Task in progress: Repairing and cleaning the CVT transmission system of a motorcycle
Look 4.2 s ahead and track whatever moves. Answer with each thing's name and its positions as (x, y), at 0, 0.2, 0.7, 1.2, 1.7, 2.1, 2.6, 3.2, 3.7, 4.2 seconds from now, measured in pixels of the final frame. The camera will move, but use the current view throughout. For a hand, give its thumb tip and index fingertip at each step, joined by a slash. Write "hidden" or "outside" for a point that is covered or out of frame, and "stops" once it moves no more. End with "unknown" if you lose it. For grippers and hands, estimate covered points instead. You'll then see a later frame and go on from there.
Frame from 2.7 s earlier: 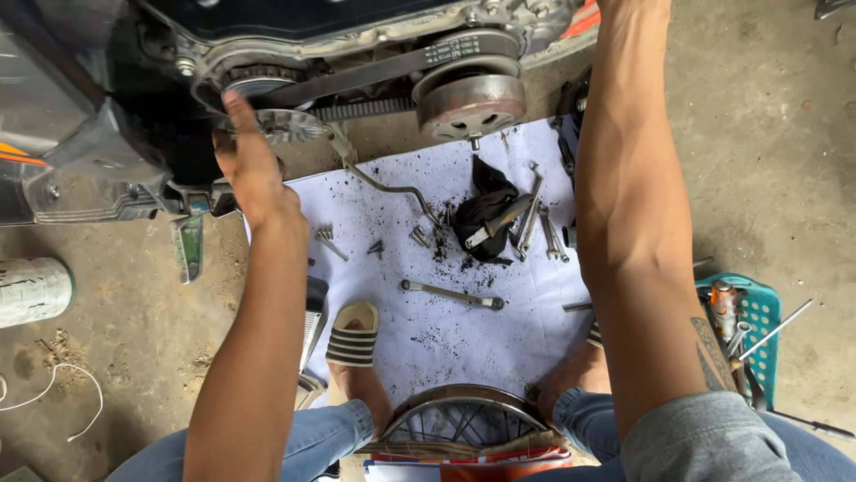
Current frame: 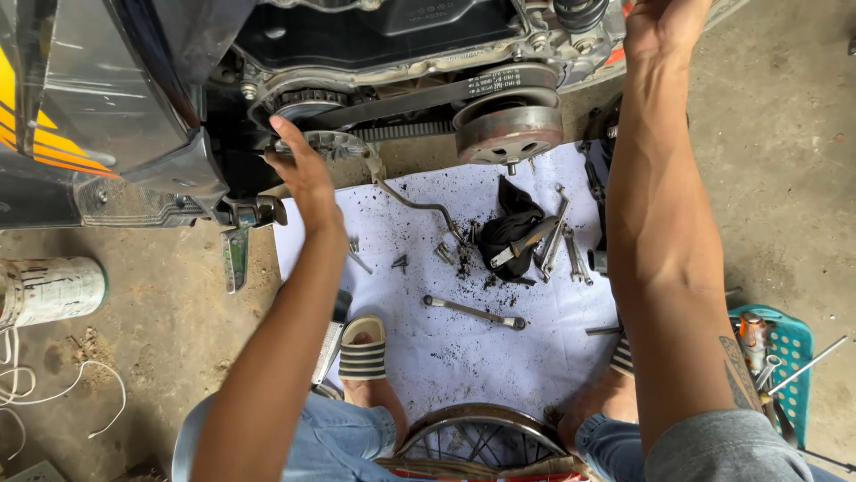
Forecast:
scraper knife with yellowish-brown handle: (523, 242) (523, 242) (523, 242) (523, 242) (528, 243) (348, 176) (317, 126) (326, 121) (325, 112) (312, 118)
left hand: (275, 122)/(261, 158) (292, 122)/(249, 154) (287, 147)/(239, 151) (317, 138)/(269, 160) (341, 140)/(309, 168) (343, 136)/(336, 189) (343, 137)/(306, 160) (337, 141)/(323, 180) (339, 136)/(290, 159) (343, 136)/(295, 161)

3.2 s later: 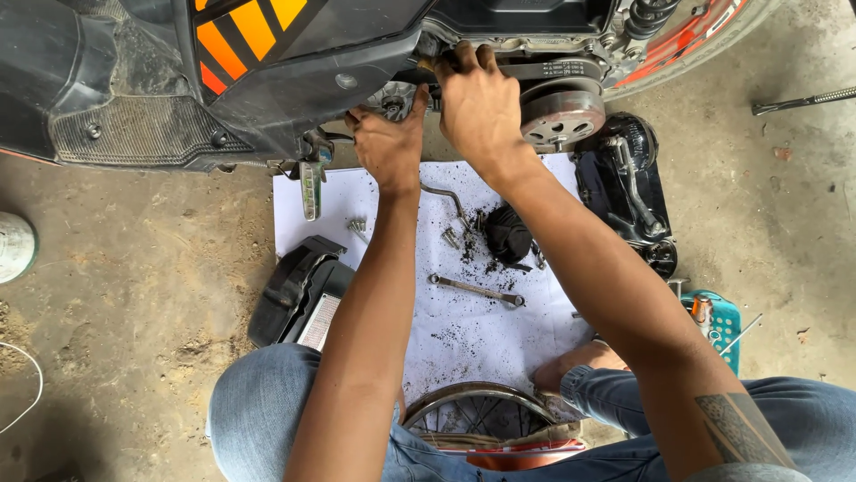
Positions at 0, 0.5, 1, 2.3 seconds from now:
left hand: (422, 87)/(393, 125) (422, 84)/(358, 105) stops
right hand: (458, 89)/(444, 62) (453, 87)/(459, 86) (446, 67)/(433, 52) (456, 64)/(457, 52)

